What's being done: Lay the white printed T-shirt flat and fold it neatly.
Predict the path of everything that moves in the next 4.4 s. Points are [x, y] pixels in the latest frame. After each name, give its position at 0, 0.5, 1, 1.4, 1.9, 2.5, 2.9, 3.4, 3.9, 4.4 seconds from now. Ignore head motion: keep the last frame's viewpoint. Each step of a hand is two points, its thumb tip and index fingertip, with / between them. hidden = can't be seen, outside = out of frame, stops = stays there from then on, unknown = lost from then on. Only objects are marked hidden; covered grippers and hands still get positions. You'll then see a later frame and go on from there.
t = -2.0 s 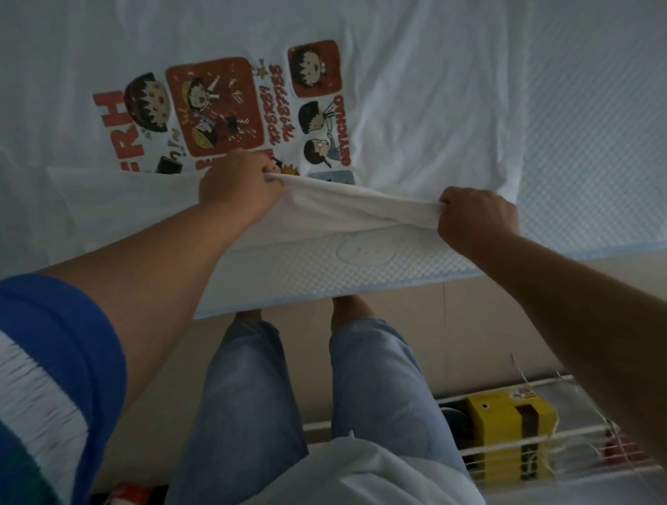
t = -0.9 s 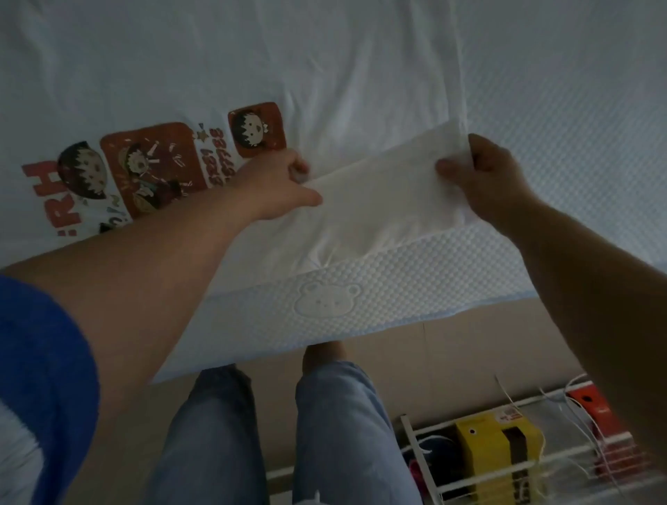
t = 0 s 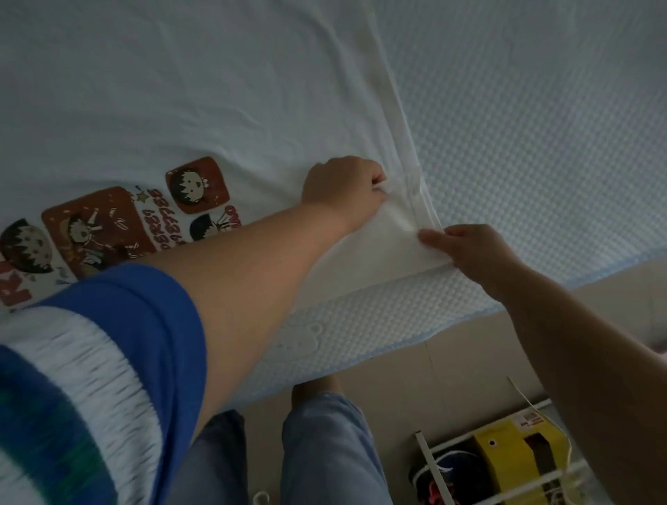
white printed T-shirt: [162, 193] [145, 207] [157, 202] [135, 213] [119, 222] [71, 239] [46, 234] [55, 221] [76, 210] [125, 237]
left hand: [386, 185]/[380, 183] [218, 240]/[214, 233] [99, 289]/[88, 286] [8, 337]/outside outside outside outside outside outside outside
right hand: [417, 230]/[427, 251] [337, 244]/[340, 226] [207, 259]/[210, 230] [120, 308]/[132, 279] [98, 360]/[98, 344] outside/[6, 314] outside outside outside [16, 293]/[20, 277]

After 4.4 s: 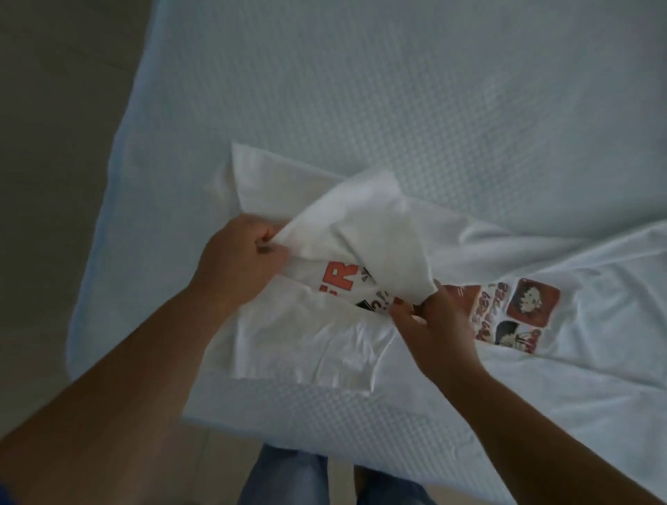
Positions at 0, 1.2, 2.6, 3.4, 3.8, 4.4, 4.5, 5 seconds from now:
white printed T-shirt: [469, 307] [444, 326] [446, 318] [456, 316] [461, 320] [452, 321] stops
left hand: [287, 247]/[272, 250] [315, 244]/[322, 225] [438, 283]/[431, 271] [434, 281]/[436, 266] [445, 288]/[445, 275] [452, 314]/[445, 306] [443, 324]/[436, 317] [456, 330]/[426, 320]
right hand: [387, 302]/[397, 292] [426, 225]/[423, 229] [615, 234]/[612, 255] [622, 237]/[647, 249] outside outside outside outside

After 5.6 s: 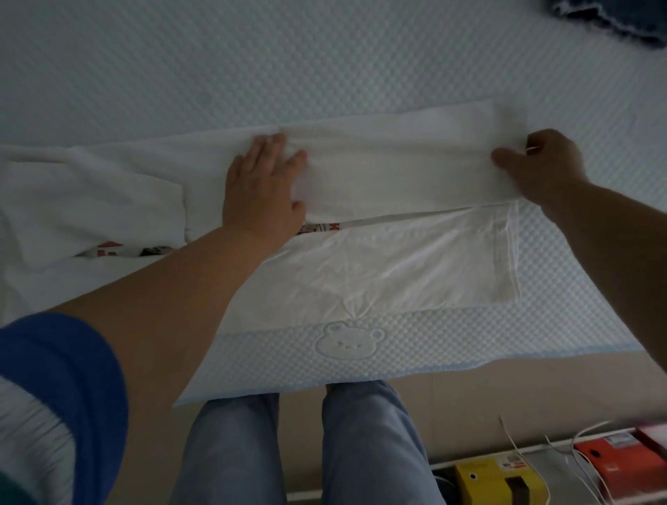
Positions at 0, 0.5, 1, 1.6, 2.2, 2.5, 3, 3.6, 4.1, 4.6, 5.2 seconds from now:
white printed T-shirt: [271, 245] [252, 237] [267, 234] [271, 227] [272, 221] [262, 235] [265, 237] [230, 234] [225, 230] [208, 241] [178, 226]
left hand: [298, 199]/[299, 149] [314, 260]/[321, 232] [387, 244]/[383, 221] [472, 226]/[467, 215] [493, 218]/[493, 212] [473, 209]/[477, 202] [202, 275]/[205, 270] [17, 232]/[24, 245] [18, 251]/[24, 252] outside outside
right hand: [492, 147]/[511, 145] [501, 259]/[515, 262] [503, 267]/[519, 253] [516, 226]/[522, 227] [503, 289]/[511, 297] [503, 281]/[516, 284] [299, 276]/[301, 263] [148, 230]/[153, 225] [136, 216]/[164, 228] [60, 158]/[76, 150] [58, 210]/[53, 171]

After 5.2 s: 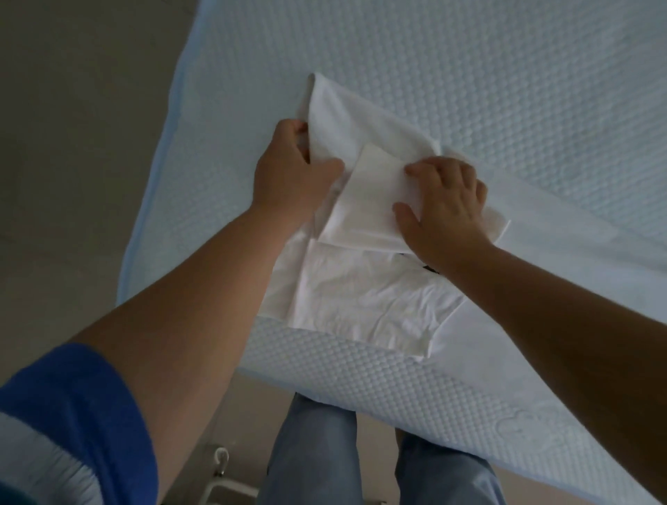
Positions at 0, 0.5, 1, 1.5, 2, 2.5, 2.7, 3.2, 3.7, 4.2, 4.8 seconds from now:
white printed T-shirt: [526, 286] [533, 313] [537, 314] [539, 319] [547, 314] [547, 314] [547, 314] [547, 314] [547, 314] [546, 319] [552, 305]
left hand: [337, 162]/[310, 129] [367, 186]/[341, 151] [342, 194]/[341, 174] [384, 227]/[375, 202] [415, 230]/[422, 177] [369, 189]/[337, 96] [363, 165]/[328, 81] [407, 259]/[407, 218] [569, 360]/[581, 316] [634, 379]/[614, 339] [659, 315]/outside
right hand: [397, 201]/[410, 164] [432, 150]/[434, 156] [475, 190]/[506, 166] [481, 248]/[486, 254] [461, 260]/[474, 217] [449, 269]/[475, 215] [447, 267]/[474, 217] [512, 311]/[537, 278] outside outside outside

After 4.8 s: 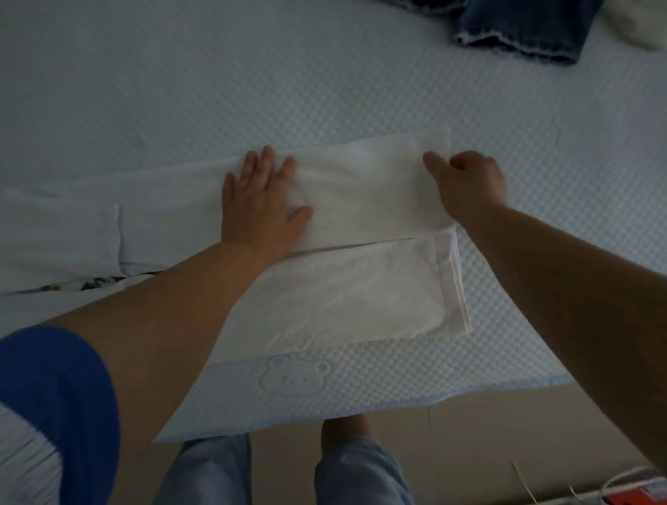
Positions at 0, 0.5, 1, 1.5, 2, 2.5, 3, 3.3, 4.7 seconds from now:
white printed T-shirt: [193, 255] [191, 252] [187, 271] [99, 280] [83, 274] [108, 269] [91, 279] [87, 276] [86, 279]
left hand: [306, 205]/[287, 155] [331, 214]/[311, 152] [318, 232]/[308, 201] [126, 244]/[141, 254] [134, 257]/[120, 259] [102, 283]/[102, 267] [93, 265]/[88, 245] [89, 234]/[89, 222] [172, 319]/[165, 264]
right hand: [429, 153]/[436, 176] [431, 185]/[466, 191] [424, 204]/[437, 223] [160, 234]/[182, 200] [148, 325]/[189, 284] [148, 392]/[152, 351] [241, 247]/[271, 243] [258, 240]/[263, 253] [252, 350]/[259, 302]

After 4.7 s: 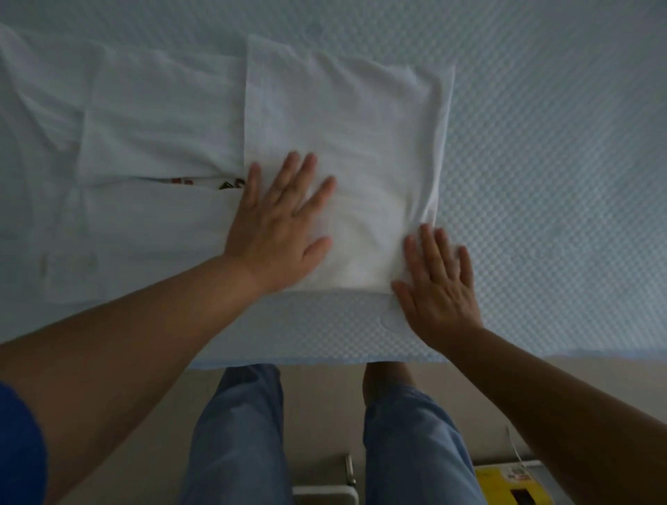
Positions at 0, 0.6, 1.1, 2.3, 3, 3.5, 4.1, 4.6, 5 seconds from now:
white printed T-shirt: [240, 177] [239, 180] [213, 175] [87, 164] [120, 152] [120, 152] [88, 162] outside [5, 163]
left hand: [324, 238]/[319, 178] [265, 272]/[274, 215] [256, 198]/[258, 179] [28, 220]/[30, 237] [106, 168]/[74, 118] [109, 196]/[75, 141] [39, 261]/[44, 260] outside outside
right hand: [396, 283]/[412, 235] [427, 183]/[422, 199] [334, 142]/[336, 146] [146, 234]/[152, 161] [149, 138]/[171, 62] [184, 292]/[184, 231] [127, 303]/[98, 228] outside outside

